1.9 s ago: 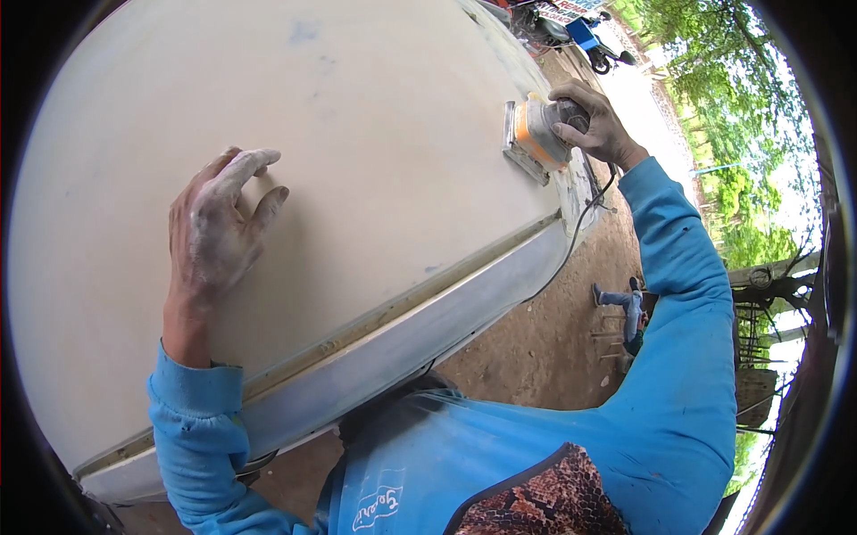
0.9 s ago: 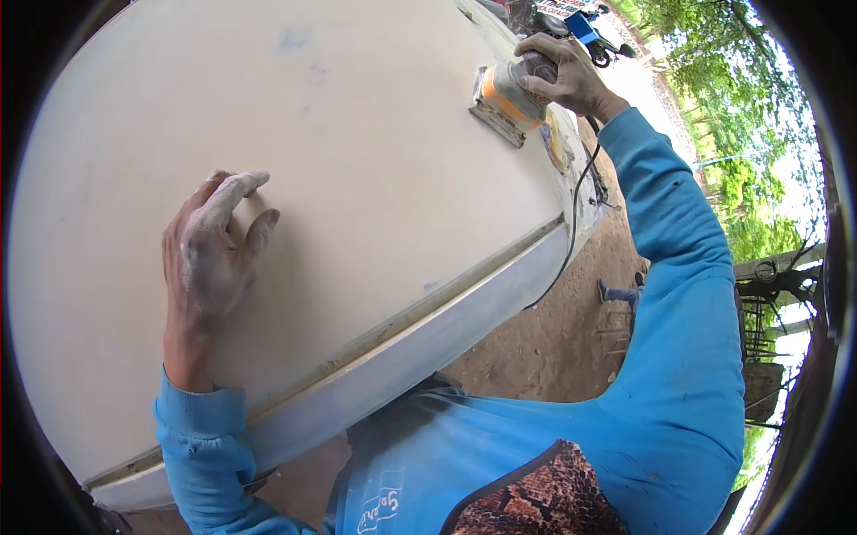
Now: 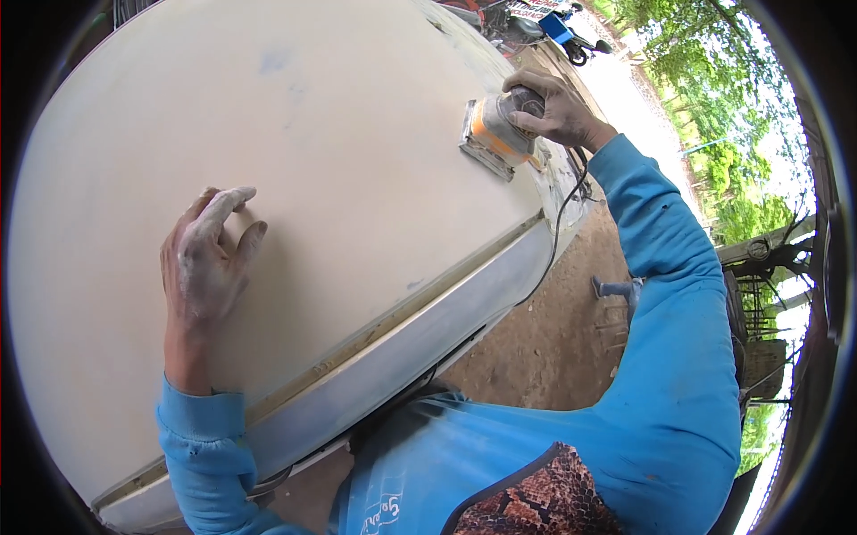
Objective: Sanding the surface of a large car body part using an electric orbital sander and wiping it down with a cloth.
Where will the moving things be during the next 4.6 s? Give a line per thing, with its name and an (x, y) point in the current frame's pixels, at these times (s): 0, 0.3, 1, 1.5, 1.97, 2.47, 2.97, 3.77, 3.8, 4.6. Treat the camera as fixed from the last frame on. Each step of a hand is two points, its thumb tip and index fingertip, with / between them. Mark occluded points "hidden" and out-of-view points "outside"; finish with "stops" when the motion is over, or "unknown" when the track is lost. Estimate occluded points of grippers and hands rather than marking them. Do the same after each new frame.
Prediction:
orange and grey electric sander: (499, 131) (512, 148) (506, 131) (505, 121) (502, 108) (498, 118) (496, 111) (468, 53) (463, 49) (397, 21)
black sander power cord: (556, 241) (559, 245) (558, 230) (556, 233) (557, 225) (556, 227) (558, 218) (554, 173) (551, 170) (519, 169)
left hand: (254, 232)/(247, 193) (238, 225)/(238, 184) (255, 228)/(248, 189) (251, 230)/(251, 189) (256, 227)/(250, 188) (249, 226)/(244, 185) (253, 227)/(245, 192) (255, 236)/(245, 196) stops
right hand: (518, 117)/(509, 90) (533, 139)/(523, 111) (526, 120)/(516, 94) (515, 100)/(515, 80) (510, 87)/(512, 68) (511, 101)/(508, 76) (510, 95)/(504, 70) (474, 35)/(470, 18) (470, 31)/(466, 16) outside

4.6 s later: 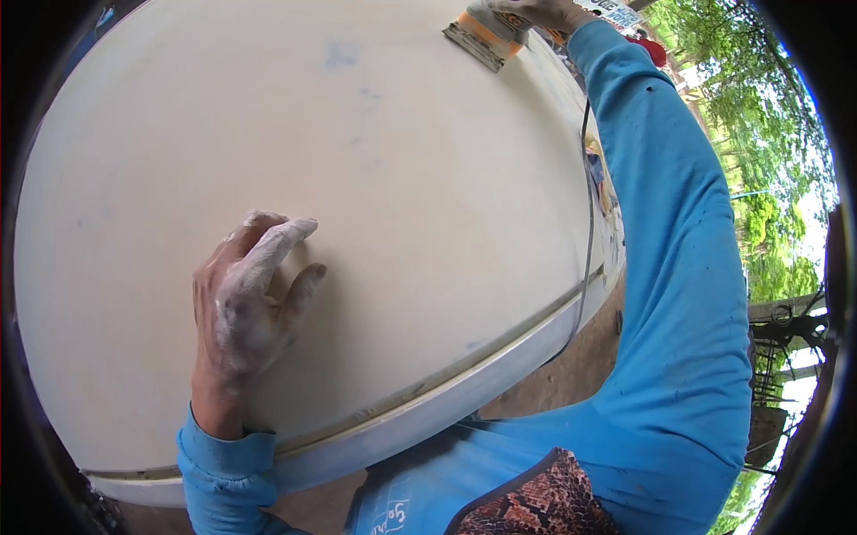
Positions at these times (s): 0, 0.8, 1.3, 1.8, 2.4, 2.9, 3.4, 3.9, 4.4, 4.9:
orange and grey electric sander: (489, 31) (412, 13) outside (495, 18) (526, 38) outside outside outside (184, 12) (184, 18)
black sander power cord: (591, 221) (472, 189) (413, 195) (489, 202) (500, 208) (450, 180) (370, 190) (453, 138) (366, 52) (447, 358)
left hand: (309, 273)/(304, 229) (315, 269)/(313, 225) (322, 266)/(317, 221) (319, 267)/(315, 226) (324, 256)/(322, 218) (364, 249)/(357, 196) (428, 263)/(401, 253) (436, 231)/(455, 199) (456, 232)/(489, 173) (476, 233)/(469, 218)
right hand: (493, 7)/outside outside outside outside outside/(540, 16) outside outside outside outside outside

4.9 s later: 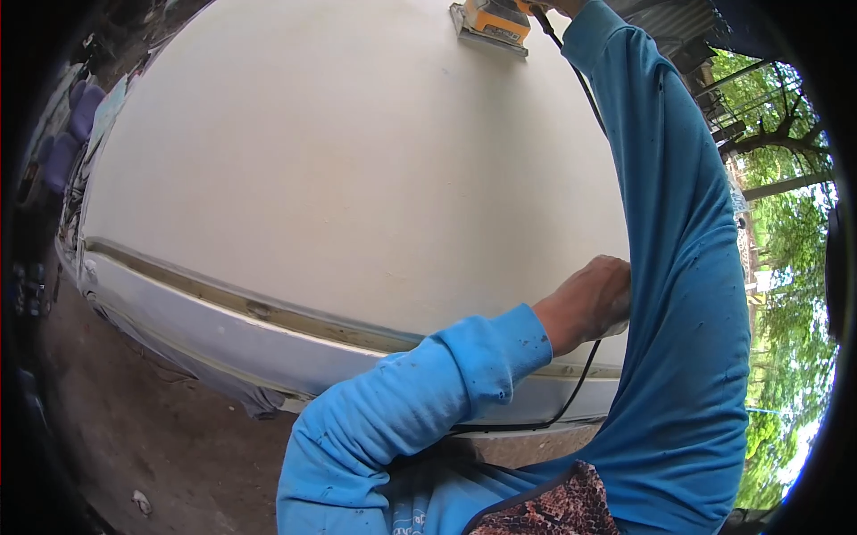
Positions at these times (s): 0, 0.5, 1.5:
orange and grey electric sander: (495, 21) (658, 138) (617, 101)
black sander power cord: (589, 361) (662, 287) (665, 306)
left hand: (647, 300)/(642, 292) (629, 335)/(639, 335) (641, 360)/(639, 357)
right hand: (542, 17)/(543, 5) (666, 117)/(672, 100) (623, 80)/(627, 52)

